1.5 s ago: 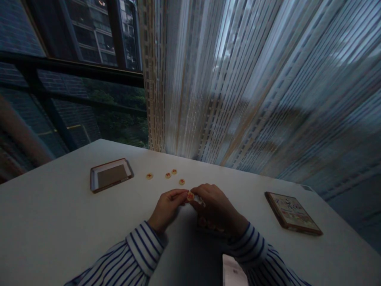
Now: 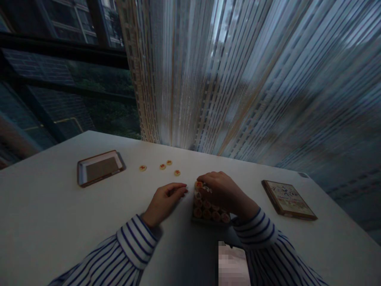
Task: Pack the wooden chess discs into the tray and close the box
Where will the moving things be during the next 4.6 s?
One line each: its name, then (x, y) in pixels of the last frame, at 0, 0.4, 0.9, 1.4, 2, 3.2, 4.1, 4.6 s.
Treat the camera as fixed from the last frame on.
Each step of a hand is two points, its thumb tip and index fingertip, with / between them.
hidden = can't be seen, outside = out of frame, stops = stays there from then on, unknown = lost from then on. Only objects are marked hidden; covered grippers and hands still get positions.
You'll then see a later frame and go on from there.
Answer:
round wooden chess disc: (199, 185) (199, 188) (199, 191) (199, 191) (199, 191) (199, 192) stops
left hand: (186, 189)/(187, 187) (187, 189)/(187, 187) (186, 190)/(188, 188) (186, 190)/(188, 188) (186, 190)/(188, 189) (186, 191)/(188, 189) (180, 185)/(180, 185) (176, 182)/(174, 182)
right hand: (201, 188)/(198, 183) (202, 191)/(200, 186) (199, 192)/(200, 191) (201, 192)/(200, 194) (201, 193)/(201, 195) (201, 194)/(201, 197) (205, 178)/(205, 181) (200, 172)/(198, 175)

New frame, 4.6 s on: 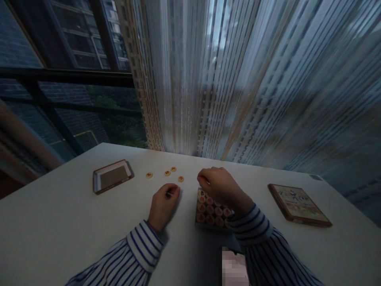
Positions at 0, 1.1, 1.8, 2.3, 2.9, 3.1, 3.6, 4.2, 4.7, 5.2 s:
round wooden chess disc: (181, 179) (181, 179) (185, 179) (188, 180) (194, 182) (196, 186) (197, 190) stops
left hand: (179, 188)/(178, 188) (184, 180)/(182, 178) (187, 180)/(185, 177) (191, 183)/(188, 178) (196, 186)/(194, 178) (197, 189)/(195, 180) (197, 194)/(193, 185) (198, 194)/(194, 186) (195, 192)/(194, 185) (195, 190)/(196, 187)
right hand: (201, 178)/(200, 180) (206, 179)/(205, 179) (207, 180)/(205, 178) (207, 179)/(205, 178) (208, 179)/(205, 179) (207, 180)/(205, 180) (204, 186)/(199, 186) stops

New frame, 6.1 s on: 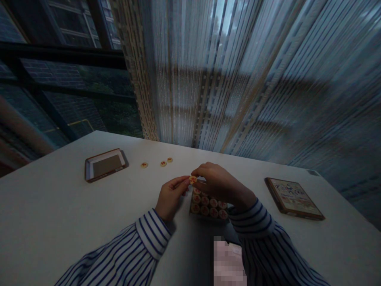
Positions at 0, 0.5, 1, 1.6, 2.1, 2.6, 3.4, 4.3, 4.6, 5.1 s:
round wooden chess disc: (193, 179) (196, 178) (199, 177) (200, 180) (200, 182) stops
right hand: (193, 182)/(192, 178) (195, 182)/(194, 177) (199, 181)/(198, 176) (202, 182)/(201, 179) (203, 183)/(201, 182) (203, 184)/(201, 184) stops

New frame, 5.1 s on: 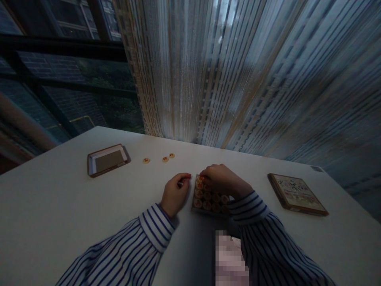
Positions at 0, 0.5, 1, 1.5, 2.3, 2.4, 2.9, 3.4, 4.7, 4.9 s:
left hand: (188, 179)/(191, 176) (188, 179)/(191, 176) (193, 185)/(195, 179) (195, 186)/(197, 180) (193, 186)/(196, 180) (194, 186)/(196, 181) (189, 181)/(191, 178) (172, 170)/(173, 165) (171, 155)/(171, 157) (171, 153)/(171, 153)
right hand: (205, 179)/(203, 181) (207, 177)/(203, 176) (217, 176)/(216, 179) (217, 176)/(216, 180) (216, 177)/(216, 180) (216, 176)/(216, 180) (209, 169)/(208, 174) (194, 163)/(193, 163) (179, 156)/(172, 156) (178, 154)/(172, 155)

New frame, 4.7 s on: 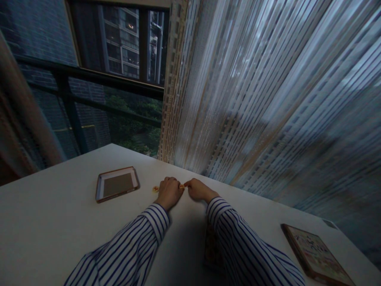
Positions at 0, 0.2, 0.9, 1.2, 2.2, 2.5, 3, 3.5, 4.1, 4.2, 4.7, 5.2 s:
round wooden chess disc: (182, 187) (182, 184) (195, 188) (207, 196) (223, 224) (222, 225) (222, 225) (219, 226) (218, 225) (222, 221) (224, 220) (222, 223)
left hand: (182, 187)/(180, 189) (183, 185)/(182, 184) (195, 191)/(196, 184) (205, 201)/(205, 193) (220, 224)/(221, 218) (219, 226)/(220, 219) (223, 229)/(223, 222) (220, 228)/(218, 222) (215, 223)/(214, 221) (212, 220)/(211, 220) (208, 220)/(206, 222) (207, 220)/(206, 221)
right hand: (189, 189)/(182, 187) (189, 186)/(181, 186) (200, 189)/(195, 189) (211, 197)/(206, 197) (225, 233)/(219, 219) (221, 233)/(219, 222) (220, 228)/(219, 222) (222, 227)/(216, 222) (220, 233)/(216, 221) (223, 229)/(219, 217) stops

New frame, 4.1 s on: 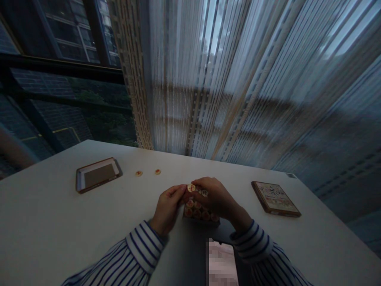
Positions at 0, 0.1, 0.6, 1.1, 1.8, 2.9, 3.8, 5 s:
round wooden chess disc: (191, 188) (195, 186) (200, 185) (200, 189) stops
left hand: (187, 186)/(189, 187) (185, 185)/(187, 186) (184, 186)/(184, 189) (183, 188)/(184, 189) (185, 191)/(186, 190) (187, 192)/(188, 191) (187, 193)/(189, 192) (186, 195)/(188, 192)
right hand: (193, 194)/(190, 186) (196, 191)/(193, 183) (201, 188)/(199, 184) (201, 191)/(198, 187) (201, 192)/(198, 188) (203, 191)/(200, 189) (206, 187)/(204, 186) (208, 188)/(206, 185)

